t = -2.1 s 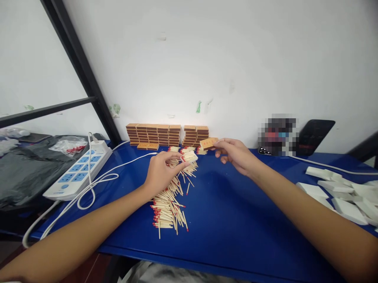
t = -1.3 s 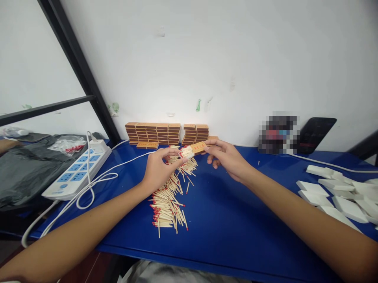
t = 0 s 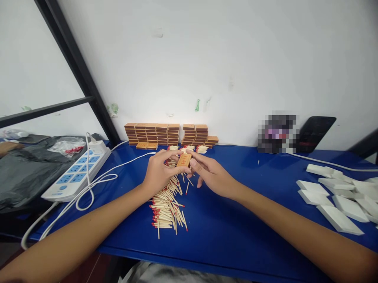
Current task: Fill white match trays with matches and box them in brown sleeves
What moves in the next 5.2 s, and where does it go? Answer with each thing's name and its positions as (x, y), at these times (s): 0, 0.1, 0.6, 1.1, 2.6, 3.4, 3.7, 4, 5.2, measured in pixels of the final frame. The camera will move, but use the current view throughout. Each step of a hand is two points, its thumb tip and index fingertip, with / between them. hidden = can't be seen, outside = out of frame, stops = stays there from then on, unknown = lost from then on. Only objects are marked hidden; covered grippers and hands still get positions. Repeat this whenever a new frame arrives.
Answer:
brown matchbox sleeve: (184, 160) (184, 161) (166, 141) (161, 144) hidden hidden hidden hidden (161, 145)
white match tray: (317, 170) (317, 170) (317, 170) (317, 170) (317, 170) (317, 170) (317, 168) (310, 153) (186, 149)
left hand: (190, 168)/(184, 153) (190, 169)/(185, 153) (164, 149)/(166, 139) (159, 149)/(160, 145) (174, 153)/(174, 151) (162, 149)/(163, 145) (168, 154)/(170, 151) (169, 155)/(170, 151) (184, 159)/(182, 150)
right hand: (189, 161)/(184, 149) (189, 163)/(182, 151) (197, 153)/(191, 149) (201, 155)/(200, 160) (207, 154)/(207, 159) (309, 161)/(315, 164) (307, 168)/(319, 165) (299, 156)/(308, 153) (196, 150)/(196, 148)

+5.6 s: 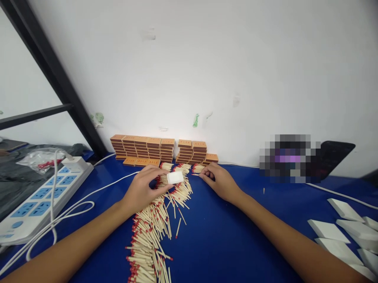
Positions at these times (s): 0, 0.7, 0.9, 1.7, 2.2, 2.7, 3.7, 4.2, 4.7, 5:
white match tray: (175, 178) (169, 179) (169, 181) (170, 184) (174, 190) stops
red-tipped match: (196, 175) (197, 175) (198, 176) (188, 176) hidden hidden hidden hidden hidden hidden
red-tipped match: hidden hidden hidden hidden hidden hidden hidden hidden (196, 178) (189, 177)
left hand: (170, 186)/(170, 173) (169, 184)/(168, 174) (169, 185)/(167, 175) (170, 189)/(171, 177) (172, 195)/(173, 181) (173, 193)/(172, 180) (175, 198)/(174, 183) (174, 195)/(173, 182) stops
right hand: (202, 175)/(202, 177) (206, 176)/(205, 178) (205, 175)/(204, 179) (195, 177)/(196, 179) (190, 181)/(189, 183) (204, 176)/(203, 177) (189, 183)/(188, 184) (204, 176)/(201, 175) (204, 177)/(203, 179) (196, 177)/(195, 180)

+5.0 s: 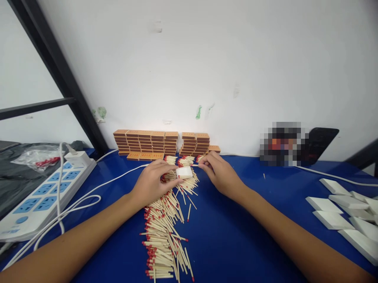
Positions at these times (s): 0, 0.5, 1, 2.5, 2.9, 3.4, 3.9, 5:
right hand: (202, 164)/(201, 167) (199, 166)/(198, 169) (206, 165)/(205, 165) (204, 163)/(203, 164) (207, 166)/(205, 166) (207, 166)/(205, 167) (193, 174)/(192, 176) (207, 165)/(205, 166)

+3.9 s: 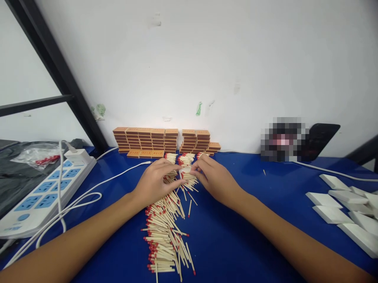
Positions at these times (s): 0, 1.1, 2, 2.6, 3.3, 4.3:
right hand: (193, 171)/(193, 174) (208, 163)/(206, 164) (206, 161)/(205, 164) (204, 161)/(200, 161) (208, 163)/(205, 163) (197, 167)/(196, 169)

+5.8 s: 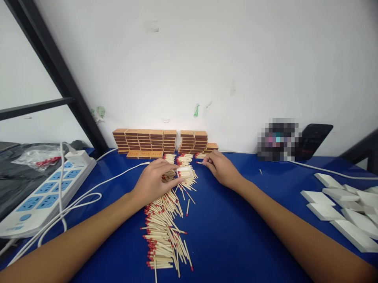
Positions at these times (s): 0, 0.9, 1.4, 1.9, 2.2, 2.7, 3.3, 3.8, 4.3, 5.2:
right hand: (204, 161)/(205, 164) (207, 160)/(203, 159) (205, 162)/(204, 163) (200, 162)/(200, 165) (192, 169)/(191, 171) (193, 170)/(193, 172) (201, 160)/(201, 162) (206, 163)/(206, 165) (190, 172)/(189, 174) (206, 162)/(201, 159)

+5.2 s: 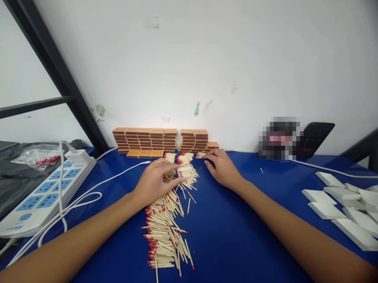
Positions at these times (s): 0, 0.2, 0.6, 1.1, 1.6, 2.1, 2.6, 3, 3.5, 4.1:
right hand: (206, 161)/(201, 159) (206, 161)/(202, 159) (204, 161)/(203, 161) (200, 161)/(202, 164) (201, 162)/(204, 165) (203, 163)/(204, 165) (196, 165)/(196, 168) (199, 161)/(195, 162) (205, 162)/(206, 164) (207, 160)/(205, 159)

